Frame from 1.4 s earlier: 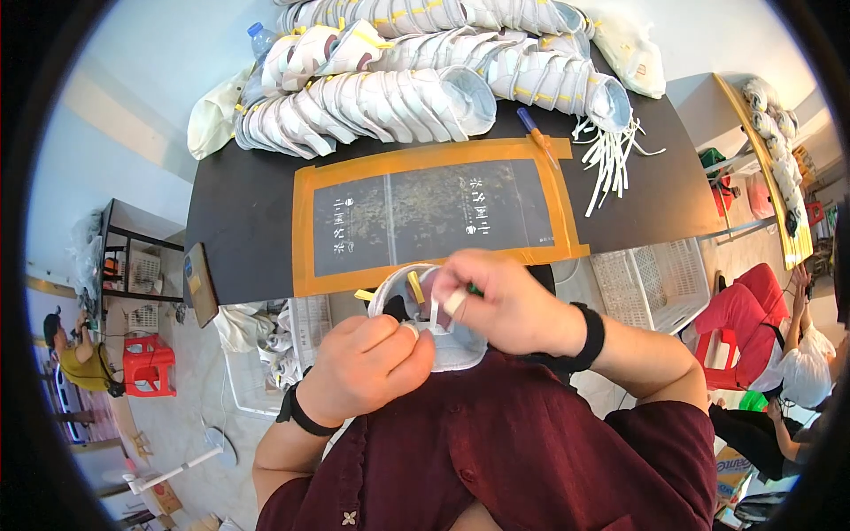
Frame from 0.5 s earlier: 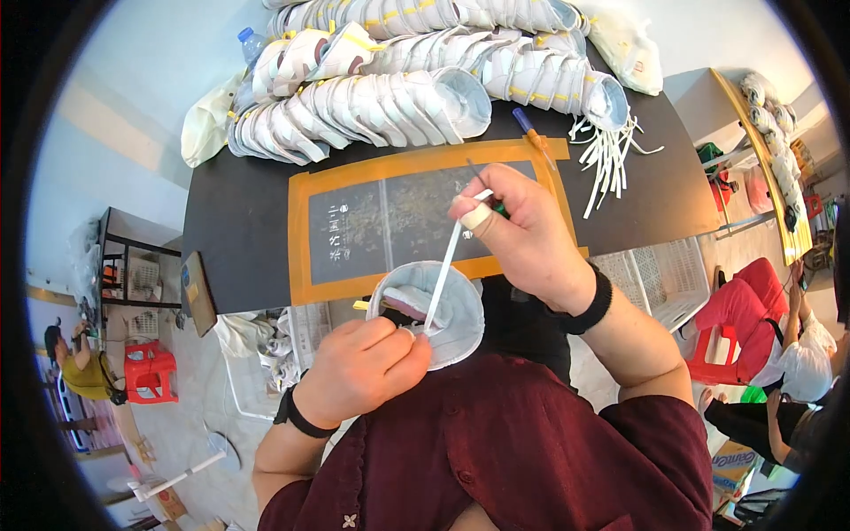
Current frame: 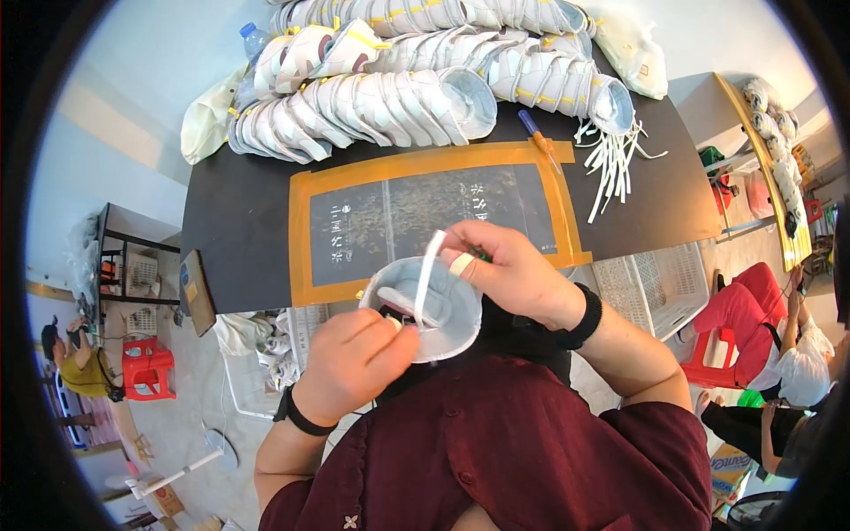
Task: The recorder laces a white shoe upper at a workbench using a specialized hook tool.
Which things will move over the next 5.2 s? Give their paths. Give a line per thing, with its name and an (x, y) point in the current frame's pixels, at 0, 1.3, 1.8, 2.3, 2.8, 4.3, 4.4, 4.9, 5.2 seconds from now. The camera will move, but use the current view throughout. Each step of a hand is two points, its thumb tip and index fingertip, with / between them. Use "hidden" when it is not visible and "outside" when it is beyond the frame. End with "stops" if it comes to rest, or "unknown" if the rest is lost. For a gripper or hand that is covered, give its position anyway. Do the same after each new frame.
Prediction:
white shoe upper: (425, 308) (391, 285) (385, 284) (384, 292) (416, 298) (412, 307) stops
flat white shoelace: (426, 275) (416, 300) (410, 303) (403, 313) (450, 283) (427, 334) (418, 335) (422, 330) (424, 331)
green-handled hook tool: (475, 251) (471, 270) (481, 273) (512, 272) (450, 336) (506, 303) (503, 298) (492, 292) (498, 286)
left hand: (402, 351)/(413, 336) (370, 304)/(381, 283) (360, 304)/(363, 263) (362, 314)/(366, 277) (404, 337)/(403, 316) (388, 345)/(385, 321) (382, 342)/(381, 316) (376, 343)/(375, 311) (376, 344)/(374, 311)
right hand: (444, 259)/(438, 257) (454, 288)/(454, 295) (462, 291)/(457, 296) (491, 281)/(481, 278) (430, 348)/(441, 324) (474, 310)/(470, 297) (471, 314)/(468, 307) (465, 308)/(460, 309) (476, 297)/(469, 302)

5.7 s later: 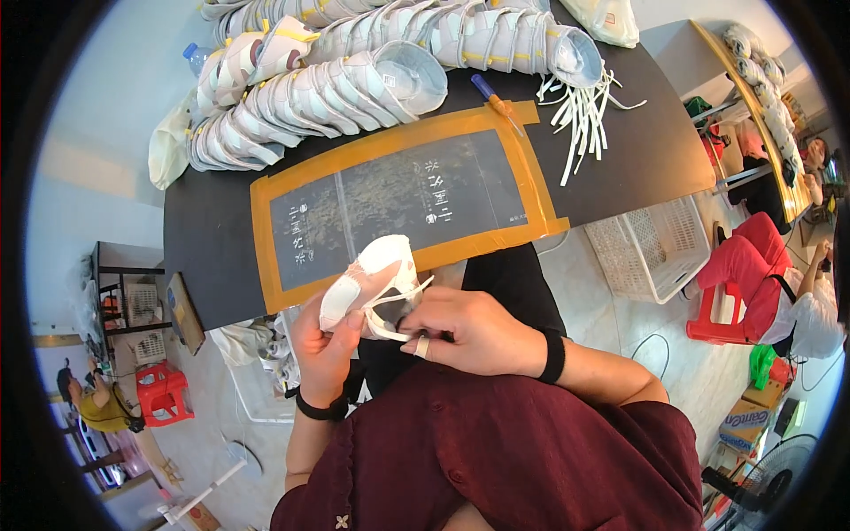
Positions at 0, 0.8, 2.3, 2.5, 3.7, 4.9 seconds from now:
white shoe upper: (373, 283) (363, 283) (367, 297) (368, 299) (353, 251) (361, 234)
flat white shoelace: (388, 316) (397, 292) (379, 298) (381, 302) (342, 268) (372, 247)
green-handled hook tool: (432, 333) (456, 262) (478, 238) (442, 251) (414, 242) (429, 247)
left hand: (351, 314)/(344, 288) (329, 275)/(338, 257) (323, 278)/(342, 273) (326, 274)/(344, 271) (305, 254)/(336, 225) (368, 260)/(360, 227)
right hand: (411, 346)/(409, 323) (447, 289)/(439, 293) (447, 255)/(449, 253) (406, 282)/(410, 262) (401, 253)/(387, 231) (397, 259)/(400, 256)

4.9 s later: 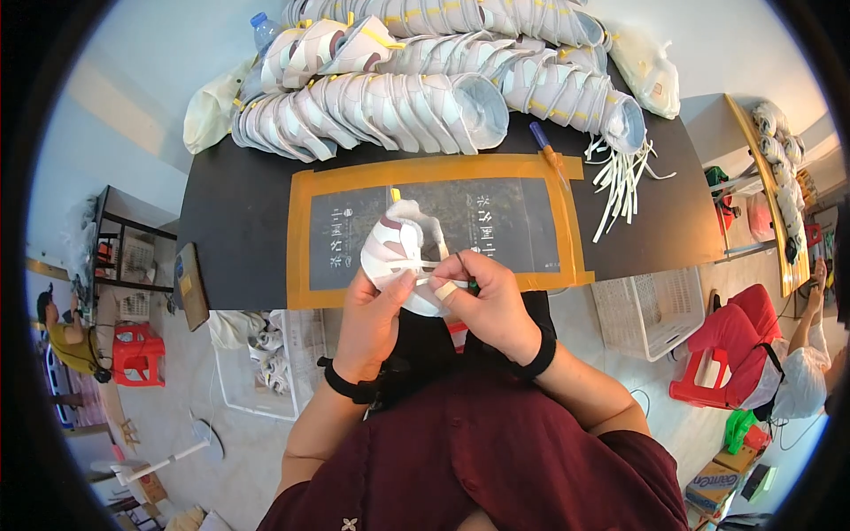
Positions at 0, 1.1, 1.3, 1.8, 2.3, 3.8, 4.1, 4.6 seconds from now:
white shoe upper: (405, 252) (406, 260) (400, 257) (397, 239) (397, 235) (405, 236) (412, 233) (419, 224)
flat white shoelace: (414, 267) (420, 281) (429, 268) (428, 247) (430, 245) (432, 245) (431, 250) (438, 237)
green-handled hook tool: (469, 277) (466, 285) (468, 263) (449, 272) (442, 263) (440, 262) hidden hidden
left hand: (409, 279)/(404, 246) (419, 295)/(411, 264) (413, 282)/(401, 252) (414, 261)/(403, 239) (415, 261)/(403, 237) (418, 264)/(413, 242) (424, 265)/(420, 245) (423, 265)/(421, 259)
right hand: (436, 283)/(439, 280) (433, 287)/(437, 283) (464, 275)/(467, 263) (448, 280)/(446, 271) (452, 275)/(444, 266) (452, 273)/(450, 265) (445, 264)/(445, 258) (445, 260)/(440, 257)

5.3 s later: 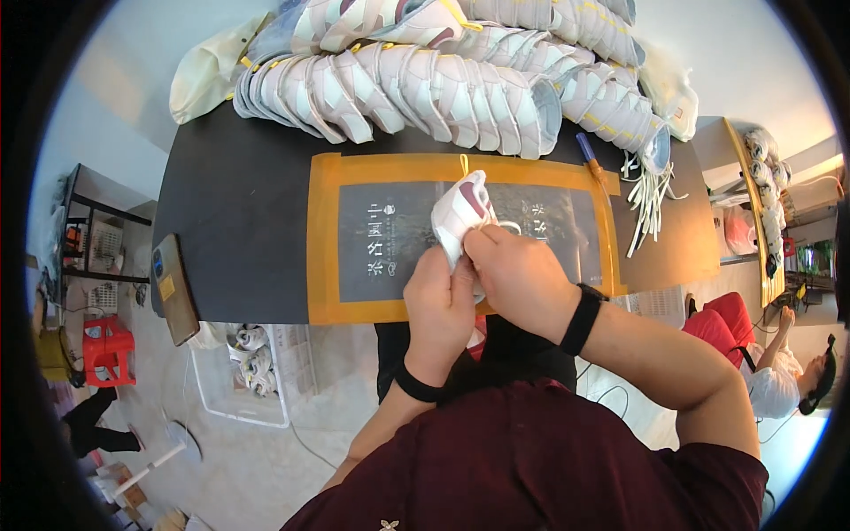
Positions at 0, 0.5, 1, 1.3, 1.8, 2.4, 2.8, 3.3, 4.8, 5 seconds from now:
white shoe upper: (464, 218) (472, 224) (473, 264) (462, 273) (469, 277) (470, 281) (468, 281) (469, 285) (464, 291) (452, 297)
flat white shoelace: (503, 227) (495, 258) (485, 292) (481, 299) (486, 306) (486, 272) (482, 301) (484, 303) (485, 305) (476, 294)
green-handled hook tool: hidden hidden (527, 272) (519, 279) (510, 279) (547, 221) (520, 275) (512, 289) (514, 265) (541, 260)
left hand: (467, 263)/(462, 262) (469, 259)/(465, 239) (461, 289)/(458, 250) (459, 292)/(451, 255) (466, 293)/(450, 255) (461, 298)/(453, 259) (462, 297)/(447, 258) (465, 299)/(450, 261) (451, 300)/(443, 263) (429, 299)/(423, 260)
right hand: (477, 274)/(476, 256) (508, 287)/(500, 253) (514, 279)/(504, 268) (501, 292)/(492, 286) (493, 294)/(489, 294) (536, 236)/(535, 224) (504, 286)/(482, 272) (495, 303)/(485, 296) (502, 298)/(500, 291) (535, 280)/(533, 265)

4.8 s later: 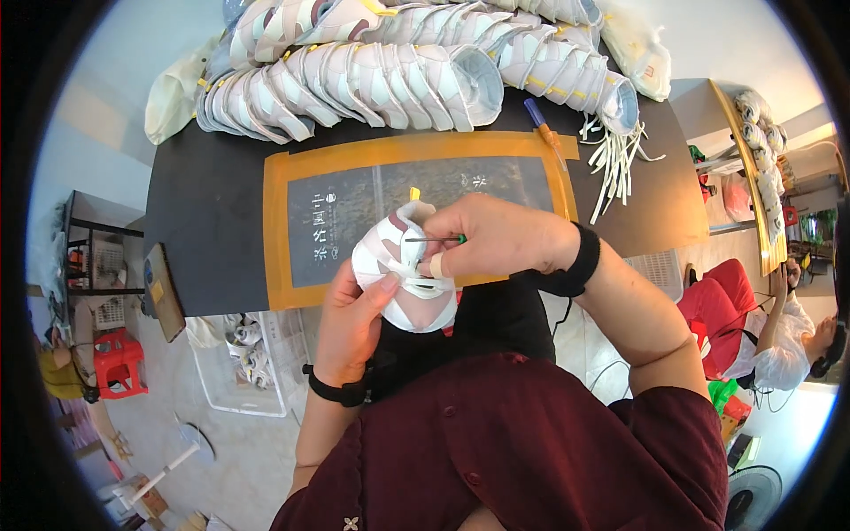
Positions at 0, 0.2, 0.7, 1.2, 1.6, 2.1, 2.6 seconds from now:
white shoe upper: (404, 269) (392, 276) (390, 307) (417, 281) (429, 256) (423, 262) (424, 265)
flat white shoelace: (420, 281) (412, 271) (415, 310) (426, 289) (437, 273) stops
green-handled hook tool: (446, 239) (478, 232) (476, 288) (478, 269) (479, 276) (467, 274) (470, 279)
left hand: (388, 279)/(383, 243) (366, 279)/(363, 243) (359, 275)/(389, 248) (394, 259)/(402, 248) (423, 278)/(416, 269) (422, 271)/(418, 244) (426, 271)/(425, 245)
right hand: (433, 273)/(437, 267) (471, 253)/(472, 238) (452, 308)/(434, 294) (441, 295)/(430, 277) (443, 285)/(453, 279) (436, 285)/(448, 285) (442, 299)/(453, 293)

